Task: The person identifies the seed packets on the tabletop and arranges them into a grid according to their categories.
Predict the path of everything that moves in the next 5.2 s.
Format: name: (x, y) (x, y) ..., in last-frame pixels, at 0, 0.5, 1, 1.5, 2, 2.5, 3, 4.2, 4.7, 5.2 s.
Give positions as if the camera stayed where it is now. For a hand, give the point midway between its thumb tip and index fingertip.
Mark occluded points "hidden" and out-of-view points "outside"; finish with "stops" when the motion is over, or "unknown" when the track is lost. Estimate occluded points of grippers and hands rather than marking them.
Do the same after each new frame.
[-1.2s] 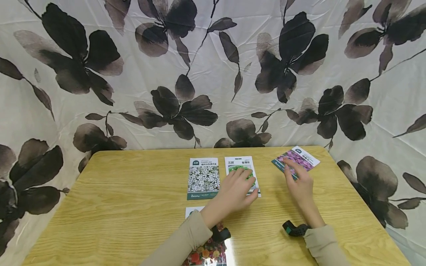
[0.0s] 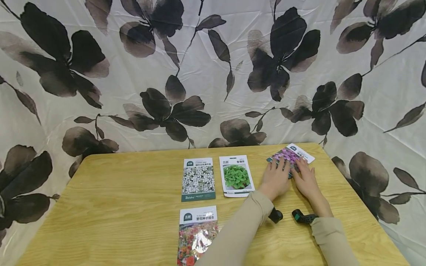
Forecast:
purple flower seed packet: (290, 160) (290, 159) (288, 161) (288, 164) (288, 167) (288, 172) (286, 179) (287, 185) (290, 191) (290, 200)
left hand: (280, 168) (284, 172) (284, 176) (285, 180) (284, 183) (285, 189) (287, 196) (279, 193) (282, 202) (280, 211)
right hand: (287, 164) (285, 165) (285, 167) (286, 170) (285, 173) (286, 176) (288, 174) (289, 174) (289, 180) (286, 186)

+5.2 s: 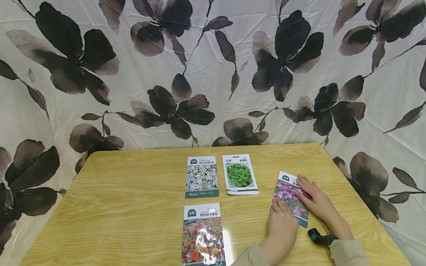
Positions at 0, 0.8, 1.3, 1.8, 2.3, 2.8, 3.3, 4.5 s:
purple flower seed packet: (292, 198) (290, 203) (290, 208) (288, 214) (286, 219) (284, 224) (281, 229) (269, 233)
left hand: (282, 208) (283, 214) (283, 218) (282, 225) (279, 232) (276, 239) (274, 241) (266, 255)
right hand: (288, 185) (287, 190) (286, 193) (283, 197) (280, 202) (277, 207) (274, 210) (261, 216)

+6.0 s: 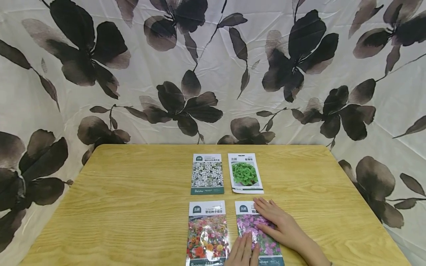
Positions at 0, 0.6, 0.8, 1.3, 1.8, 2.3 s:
left hand: (256, 252) (255, 250) (255, 251) (255, 249) (252, 245) (252, 245)

